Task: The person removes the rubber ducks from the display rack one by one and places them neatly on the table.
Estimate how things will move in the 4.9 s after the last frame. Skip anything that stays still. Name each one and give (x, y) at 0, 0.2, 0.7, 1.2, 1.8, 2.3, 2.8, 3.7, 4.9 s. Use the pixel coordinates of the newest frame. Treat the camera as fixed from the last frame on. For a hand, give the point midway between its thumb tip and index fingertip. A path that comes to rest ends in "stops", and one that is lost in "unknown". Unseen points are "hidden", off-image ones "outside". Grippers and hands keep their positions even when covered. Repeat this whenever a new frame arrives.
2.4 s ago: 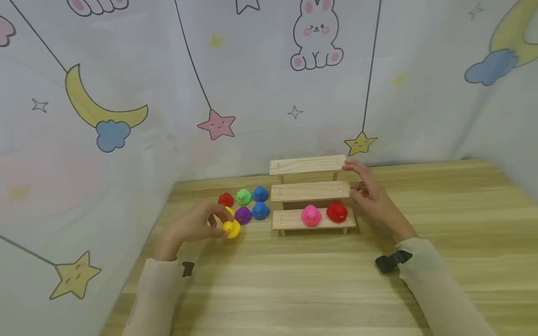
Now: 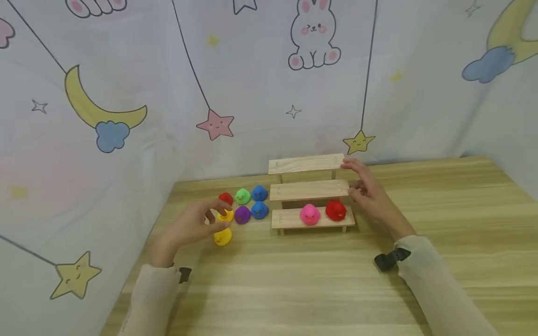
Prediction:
left hand: (227, 218) (232, 210) (257, 203) (278, 199) (294, 203) (306, 206) (316, 208) (321, 212) (304, 213)

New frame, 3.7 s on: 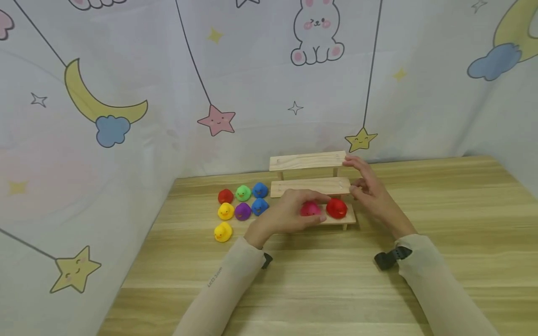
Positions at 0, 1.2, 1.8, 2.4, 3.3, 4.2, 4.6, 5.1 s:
pink rubber duck: (312, 210) (308, 213) (313, 214) (313, 214) (308, 215) (283, 216) (278, 215) (269, 215)
left hand: (322, 209) (305, 210) (310, 214) (311, 214) (306, 216) (282, 216) (276, 215) (270, 214)

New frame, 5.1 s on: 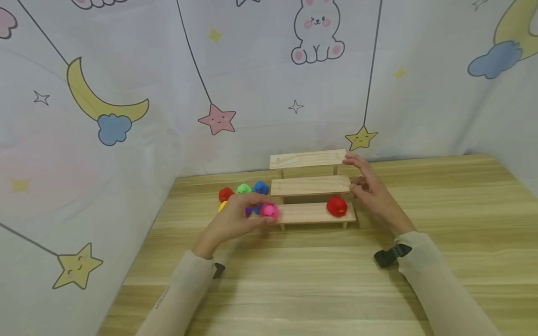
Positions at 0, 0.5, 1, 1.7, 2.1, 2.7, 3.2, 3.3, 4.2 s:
pink rubber duck: (269, 213) (260, 213) (255, 216) (251, 220) (250, 222) (246, 223) (241, 224) stops
left hand: (270, 212) (260, 214) (256, 216) (251, 220) (249, 223) (245, 223) (240, 224) stops

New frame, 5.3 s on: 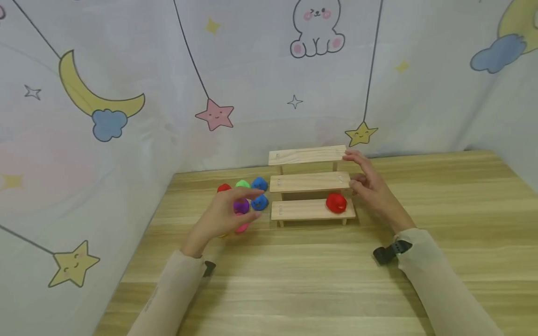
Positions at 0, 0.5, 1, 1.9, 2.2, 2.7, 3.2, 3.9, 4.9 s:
left hand: (258, 205) (277, 205) (294, 207) (305, 204) (311, 203) (322, 201) (327, 203) (330, 204) (336, 206)

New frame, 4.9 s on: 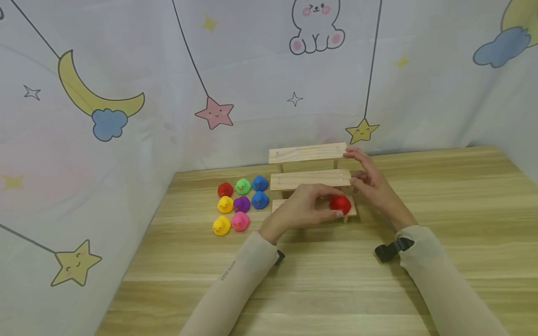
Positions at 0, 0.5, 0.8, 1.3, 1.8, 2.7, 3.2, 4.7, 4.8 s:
red rubber duck: (340, 204) (340, 205) (341, 206) (341, 206) (340, 208) (327, 208) (320, 209) (301, 208) (300, 208)
left hand: (336, 205) (339, 205) (340, 204) (338, 206) (337, 208) (324, 208) (317, 209) (297, 208) (296, 208)

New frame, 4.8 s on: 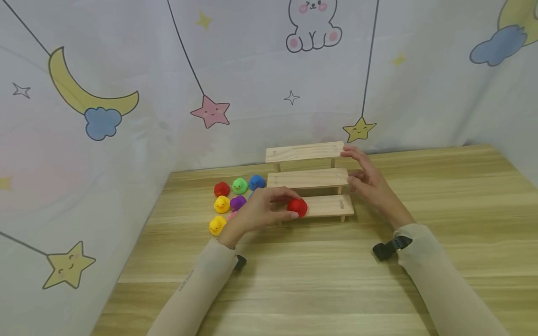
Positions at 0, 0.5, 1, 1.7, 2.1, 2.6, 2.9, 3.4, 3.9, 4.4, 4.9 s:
red rubber duck: (298, 207) (289, 208) (284, 209) (272, 211) (268, 212) (264, 213) (262, 214) (259, 216) stops
left hand: (293, 207) (285, 208) (280, 209) (268, 212) (264, 212) (260, 213) (257, 214) (253, 216) stops

